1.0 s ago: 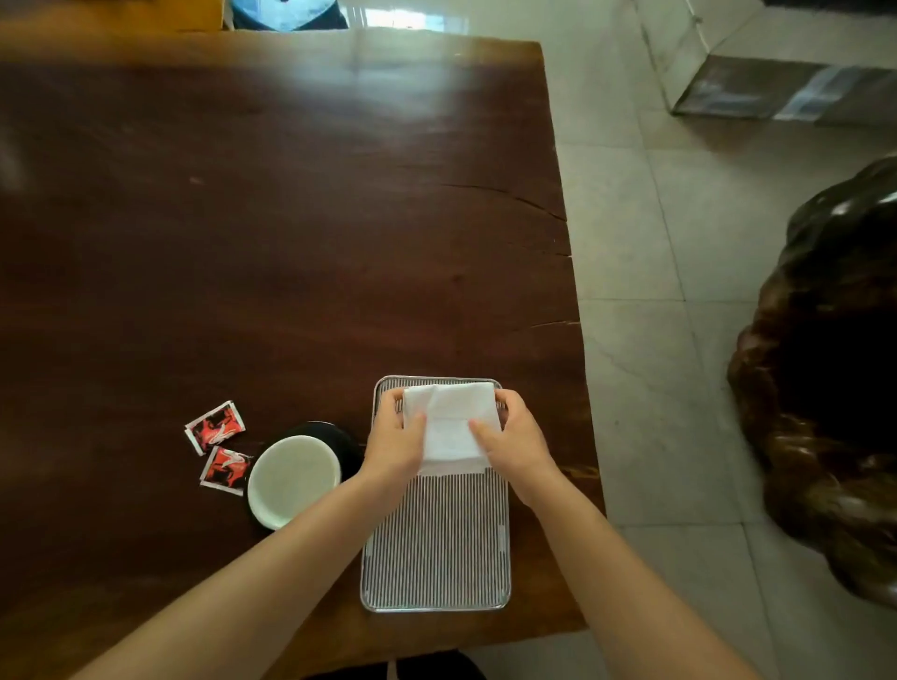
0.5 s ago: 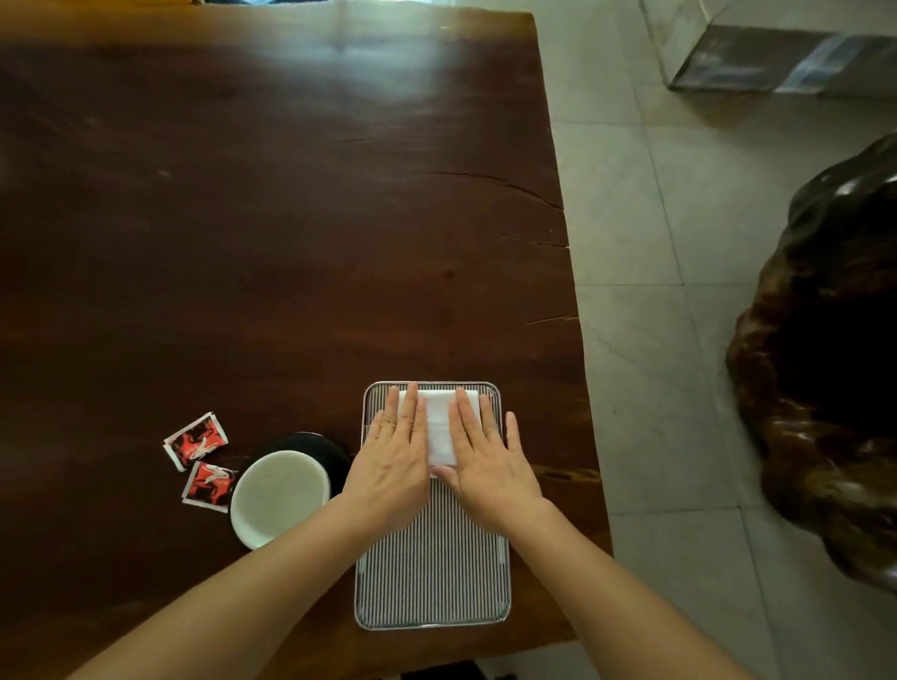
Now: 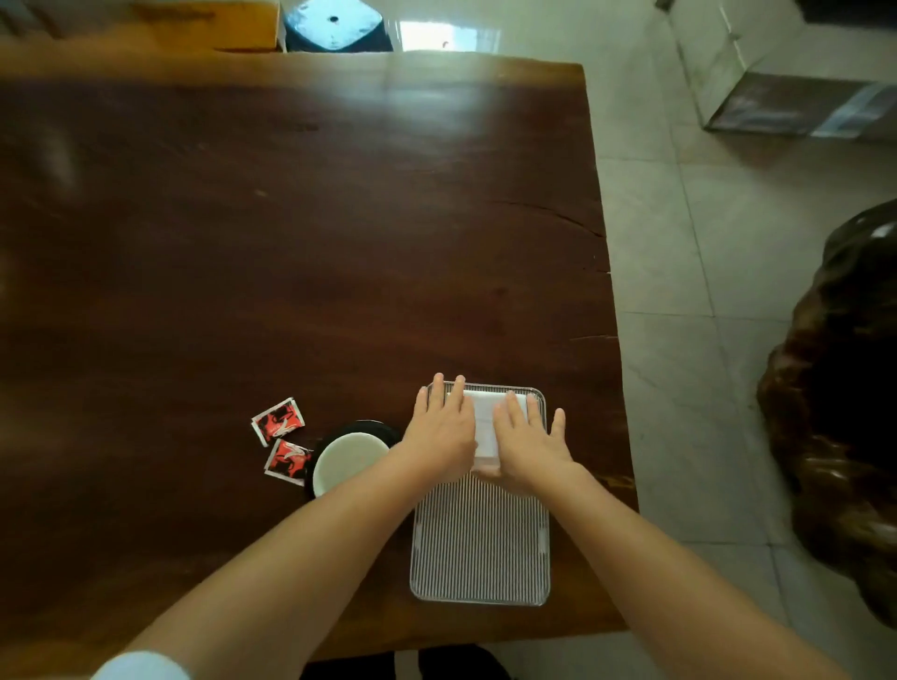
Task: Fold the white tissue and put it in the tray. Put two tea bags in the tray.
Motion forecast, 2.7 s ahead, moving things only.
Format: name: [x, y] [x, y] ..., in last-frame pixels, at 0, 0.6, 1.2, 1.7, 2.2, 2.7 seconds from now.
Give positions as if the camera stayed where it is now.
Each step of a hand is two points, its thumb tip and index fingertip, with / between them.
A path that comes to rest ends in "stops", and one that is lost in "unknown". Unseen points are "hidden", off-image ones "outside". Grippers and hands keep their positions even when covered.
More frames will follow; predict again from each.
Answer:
red and black tea bag: [278, 421] [278, 418] [260, 409] [253, 440] [450, 496] [455, 539]
red and black tea bag: [289, 461] [274, 459] [277, 436] [288, 429] [529, 502] [507, 536]
left hand: [471, 442]/[465, 385] [268, 434]/[269, 403] [257, 424]/[262, 412] [256, 458]/[286, 446] [453, 497]/[461, 514] [448, 547]/[451, 548]
right hand: [471, 465]/[500, 398] [275, 459]/[277, 451] [270, 430]/[267, 426] [257, 436]/[280, 418] [538, 501]/[541, 484] [514, 531]/[515, 512]

